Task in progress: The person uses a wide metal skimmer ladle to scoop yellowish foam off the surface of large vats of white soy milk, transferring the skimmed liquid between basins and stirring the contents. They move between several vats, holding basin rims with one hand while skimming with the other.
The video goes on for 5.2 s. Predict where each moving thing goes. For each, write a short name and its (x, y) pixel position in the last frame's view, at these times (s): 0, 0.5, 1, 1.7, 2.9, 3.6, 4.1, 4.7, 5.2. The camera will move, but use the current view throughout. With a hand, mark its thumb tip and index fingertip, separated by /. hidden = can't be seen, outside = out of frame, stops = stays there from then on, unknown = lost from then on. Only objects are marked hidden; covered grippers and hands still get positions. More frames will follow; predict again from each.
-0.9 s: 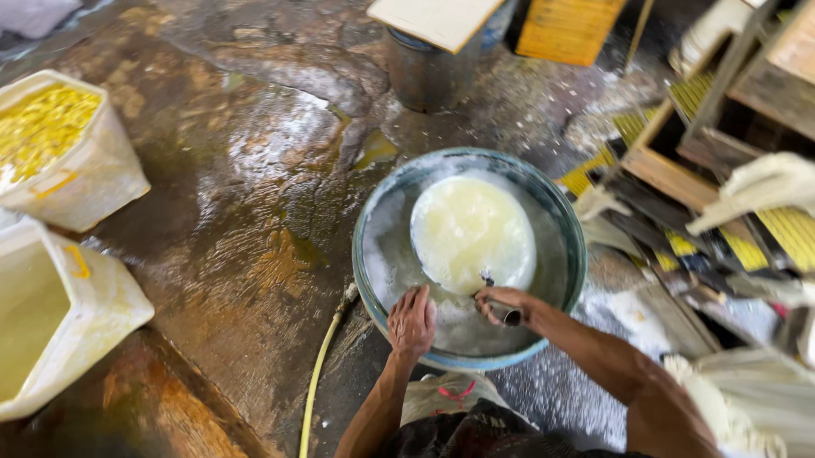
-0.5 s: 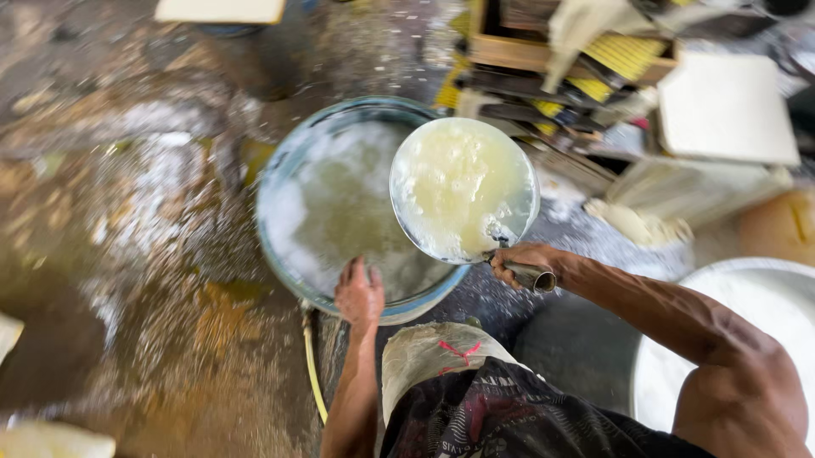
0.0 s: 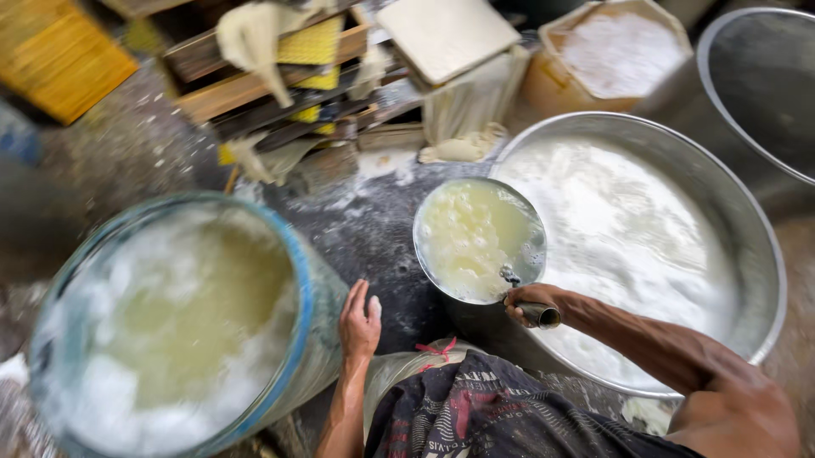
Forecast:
wide metal skimmer ladle: (481, 244) (613, 243) (661, 276) (677, 248) (632, 250) (658, 296) (629, 188) (606, 220) (651, 288)
left hand: (374, 294)/(364, 277) (496, 270)/(482, 244) (490, 267)/(464, 232) (475, 274)/(454, 240) (493, 267)/(471, 228) (489, 268)/(466, 230) (479, 272)/(457, 237) (485, 270)/(462, 235) (494, 266)/(472, 228)
right hand: (504, 299)/(506, 303) (588, 282)/(590, 283) (620, 312)/(622, 315) (671, 272)/(681, 278) (643, 259)/(659, 245) (648, 335)/(657, 337) (630, 218)/(637, 216) (620, 227)/(629, 212) (667, 306)/(681, 299)

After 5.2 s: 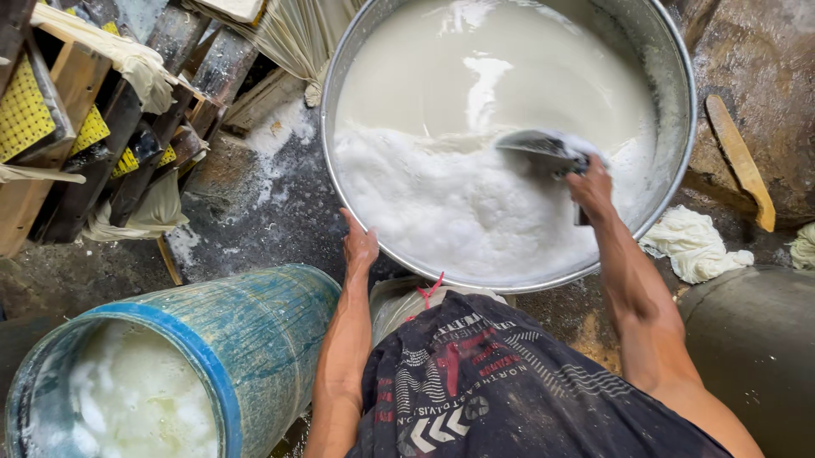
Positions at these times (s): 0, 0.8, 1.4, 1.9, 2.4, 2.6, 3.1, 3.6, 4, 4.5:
wide metal skimmer ladle: (545, 153) (494, 96) (430, 92) (517, 132) (563, 175) (537, 154) (451, 55) (446, 121) (516, 159) (686, 184)
right hand: (565, 166)/(580, 147) (504, 136)/(516, 131) (446, 93)/(450, 63) (531, 141)/(544, 110) (576, 220)/(599, 202) (543, 201)/(554, 191) (472, 82)/(483, 65) (466, 121)/(470, 93) (531, 168)/(545, 141) (656, 245)/(724, 254)

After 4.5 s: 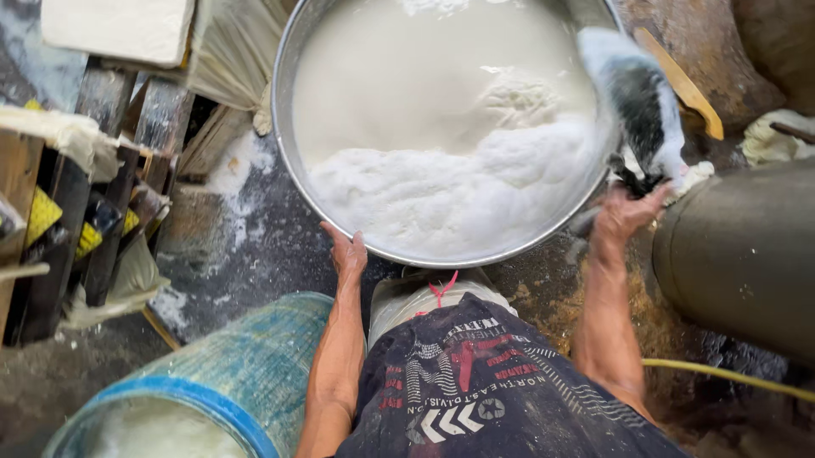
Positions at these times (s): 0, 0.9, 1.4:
wide metal skimmer ladle: (634, 112) (582, 179) (582, 179)
left hand: (361, 225)/(312, 212) (402, 187)/(371, 165) (642, 87)/(625, 60)
right hand: (623, 175)/(685, 166) (674, 212)/(653, 212) (770, 180)/(786, 160)

